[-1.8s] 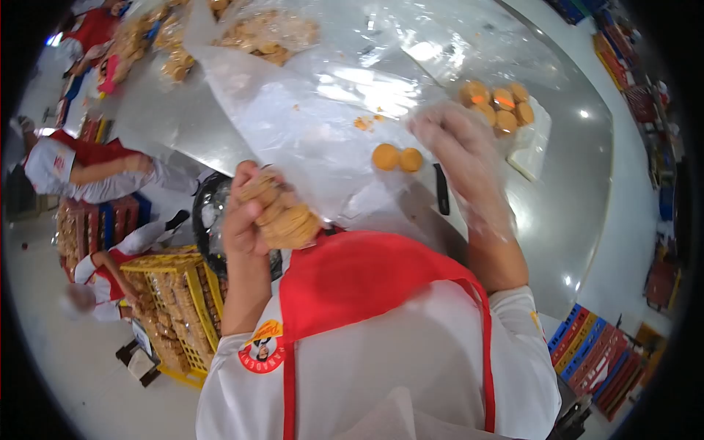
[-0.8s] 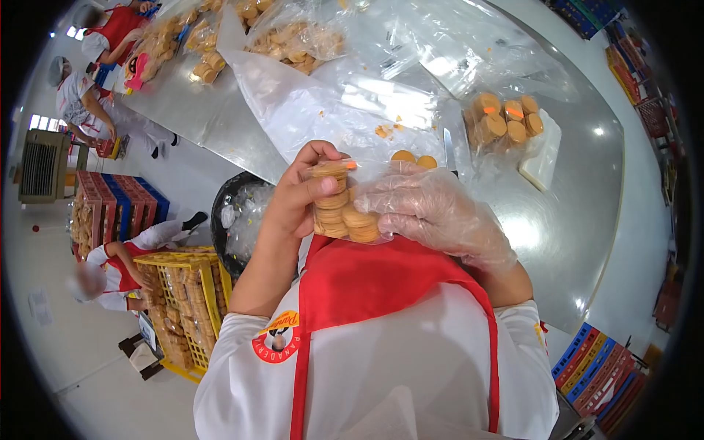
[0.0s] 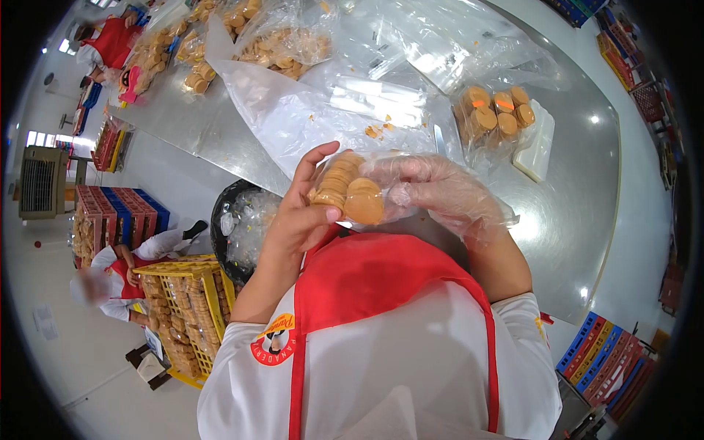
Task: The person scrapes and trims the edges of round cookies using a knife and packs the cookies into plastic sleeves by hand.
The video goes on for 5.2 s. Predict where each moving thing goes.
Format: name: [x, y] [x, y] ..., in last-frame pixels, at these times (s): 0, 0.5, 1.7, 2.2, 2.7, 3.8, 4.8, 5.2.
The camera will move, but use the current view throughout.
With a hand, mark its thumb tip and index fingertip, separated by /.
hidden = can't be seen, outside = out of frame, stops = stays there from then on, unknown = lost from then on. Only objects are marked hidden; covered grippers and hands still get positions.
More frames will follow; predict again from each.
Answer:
clear plastic sleeve of cookies: [341, 187] [337, 187] [291, 157] [316, 149] [313, 143] stops
short stack of round cookies: [364, 201] [362, 196] [411, 135] [420, 150] [388, 160] [377, 176] [357, 159] [338, 158]
black-handled knife: [439, 141] [439, 141] [439, 141] [439, 141] [439, 141] [439, 141] [451, 170] [447, 167]
left hand: [340, 215]/[334, 143] [350, 212]/[341, 153] [311, 179]/[262, 130] [329, 168]/[305, 117] [370, 193]/[360, 133] [383, 203]/[380, 156] [368, 182]/[358, 143] [346, 180]/[333, 138]
right hand: [392, 197]/[367, 173] [380, 203]/[361, 176] [414, 146]/[416, 112] [420, 162]/[423, 129] [402, 154]/[388, 141] [410, 166]/[399, 157] [455, 193]/[460, 172] [458, 197]/[457, 179]

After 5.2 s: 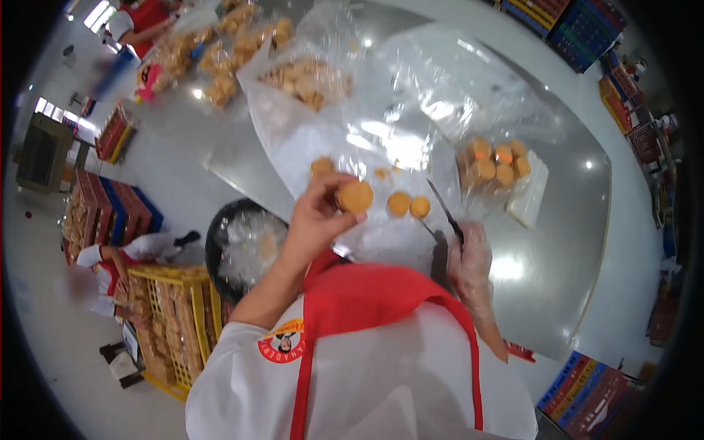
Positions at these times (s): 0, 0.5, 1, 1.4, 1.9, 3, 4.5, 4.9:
short stack of round cookies: [354, 197] [240, 243] [213, 266] [218, 274] [222, 278] [224, 275] stops
black-handled knife: [447, 212] [274, 243] [240, 263] [241, 258] [241, 262] [249, 269] [249, 259] [244, 264]
left hand: [359, 218]/[352, 178] [254, 256]/[230, 231] [226, 274]/[204, 258] [231, 281]/[210, 267] [233, 286]/[214, 271] [235, 284]/[216, 268] [238, 280]/[221, 266] [239, 280]/[221, 265]
right hand: [455, 240]/[455, 225] [311, 246]/[296, 237] [269, 261]/[256, 256] [265, 259]/[253, 253] [268, 259]/[254, 254] [280, 265]/[266, 260] [293, 268]/[274, 257] [278, 270]/[264, 261]

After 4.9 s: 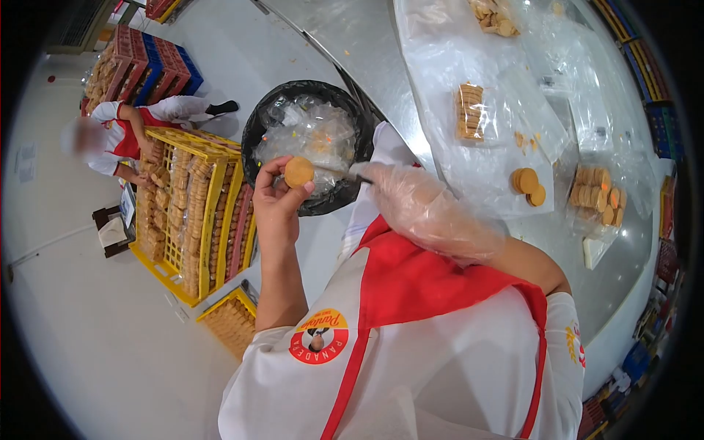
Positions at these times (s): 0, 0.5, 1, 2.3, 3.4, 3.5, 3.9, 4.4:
black-handled knife: [343, 173] [346, 165] [354, 191] hidden hidden hidden hidden hidden
yellow crate of packed cookies: [179, 214] [179, 214] [179, 214] [179, 214] [166, 206] stops
left hand: [310, 186]/[289, 157] [307, 188]/[287, 160] [306, 197]/[287, 171] [256, 298]/[262, 290] [212, 236]/[222, 233] [211, 236]/[220, 233] [209, 236]/[219, 234] [216, 241]/[223, 240]
right hand: [386, 198]/[368, 177] [385, 189]/[374, 175] [388, 212]/[386, 201] [345, 218]/[352, 220] [246, 207]/[253, 208] [242, 210]/[248, 210] [236, 217]/[242, 216] [263, 211]/[267, 207]

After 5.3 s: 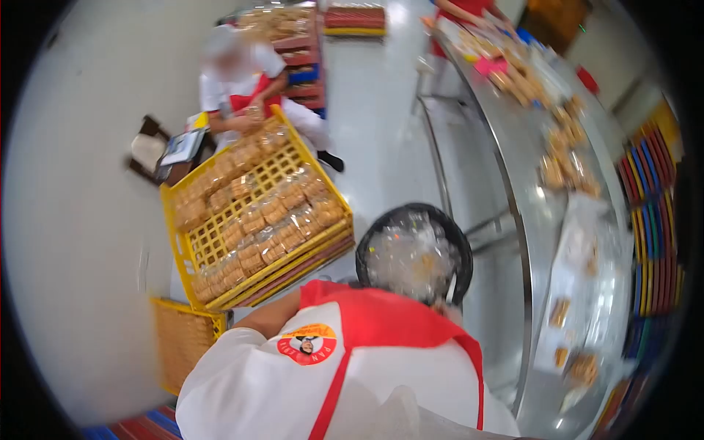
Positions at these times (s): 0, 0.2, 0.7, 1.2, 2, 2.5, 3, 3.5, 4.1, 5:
short stack of round cookies: hidden [442, 283] [421, 244] [409, 245] [404, 249] [411, 255] [411, 255] [412, 255] [411, 257] [407, 242]
black-handled knife: [451, 289] [459, 270] [451, 243] [451, 247] [430, 279] [436, 287] [423, 284] [422, 284] [418, 281] [451, 295]
yellow crate of packed cookies: [253, 212] [259, 215] [267, 209] stops
left hand: [319, 306]/[314, 304] [287, 291]/[282, 285] [404, 264]/[423, 224] [404, 260]/[418, 232] [397, 263]/[413, 239] [406, 268]/[420, 246] [403, 269]/[420, 247] [403, 269]/[419, 247] [401, 270]/[419, 249] [401, 255]/[415, 231]
right hand: [437, 313]/[435, 308] [442, 283]/[442, 283] [429, 248]/[431, 244] [439, 263]/[441, 258] [431, 305]/[433, 292] [434, 305]/[437, 295] [429, 306]/[430, 296] [425, 306]/[429, 294] [422, 308]/[424, 294] [439, 309]/[444, 300]

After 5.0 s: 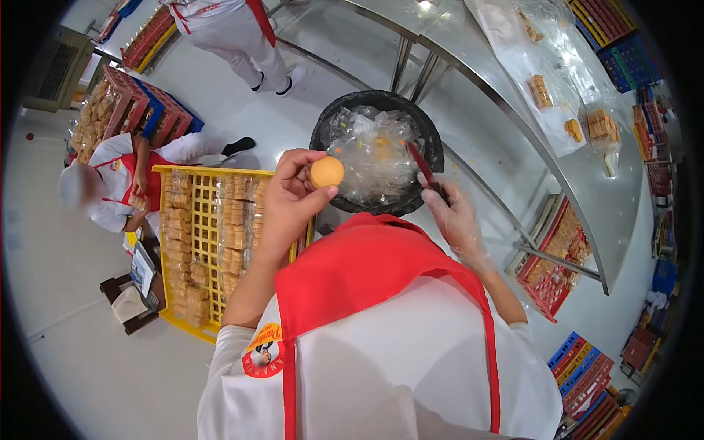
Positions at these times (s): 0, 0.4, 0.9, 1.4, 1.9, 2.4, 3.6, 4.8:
short stack of round cookies: [327, 172] [354, 180] [360, 186] [355, 195] [364, 197] [370, 192] [339, 171] [354, 181]
black-handled knife: [424, 168] [368, 161] [383, 156] [407, 150] [384, 179] [404, 151] [382, 191] [401, 185]
left hand: [335, 189]/[323, 154] [361, 198]/[352, 160] [363, 206]/[352, 169] [361, 214]/[348, 176] [363, 220]/[360, 177] [368, 215]/[367, 173] [345, 190]/[337, 154] [358, 200]/[354, 165]
right hand: [425, 193]/[423, 178] [364, 198]/[370, 167] [367, 203]/[374, 175] [383, 197]/[389, 172] [376, 212]/[375, 177] [388, 184]/[382, 175] [419, 206]/[407, 188] [422, 213]/[416, 199]

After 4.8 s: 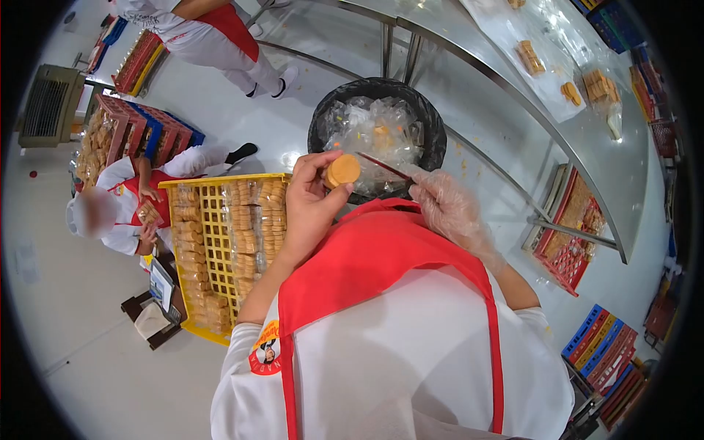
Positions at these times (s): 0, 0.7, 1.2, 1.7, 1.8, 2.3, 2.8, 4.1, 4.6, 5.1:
short stack of round cookies: [342, 170] [351, 182] [352, 189] [345, 190] [345, 190] [343, 186] [344, 185] [338, 174] [349, 192] [322, 179]
black-handled knife: [389, 168] [396, 178] [399, 190] [394, 198] [394, 199] [393, 191] [389, 191] [341, 135] [334, 151] [365, 192]
left hand: [349, 189]/[340, 155] [358, 199]/[348, 168] [360, 206]/[348, 173] [353, 207]/[337, 174] [352, 207]/[338, 174] [351, 204]/[337, 170] [354, 202]/[340, 169] [351, 194]/[322, 163] [351, 207]/[343, 169] [322, 191]/[313, 162]
right hand: [415, 195]/[407, 181] [422, 207]/[410, 192] [425, 209]/[416, 194] [429, 216]/[417, 205] [425, 215]/[413, 205] [427, 209]/[415, 197] [412, 208]/[402, 190] [349, 177]/[348, 164] [358, 190]/[351, 170] [393, 207]/[384, 189]

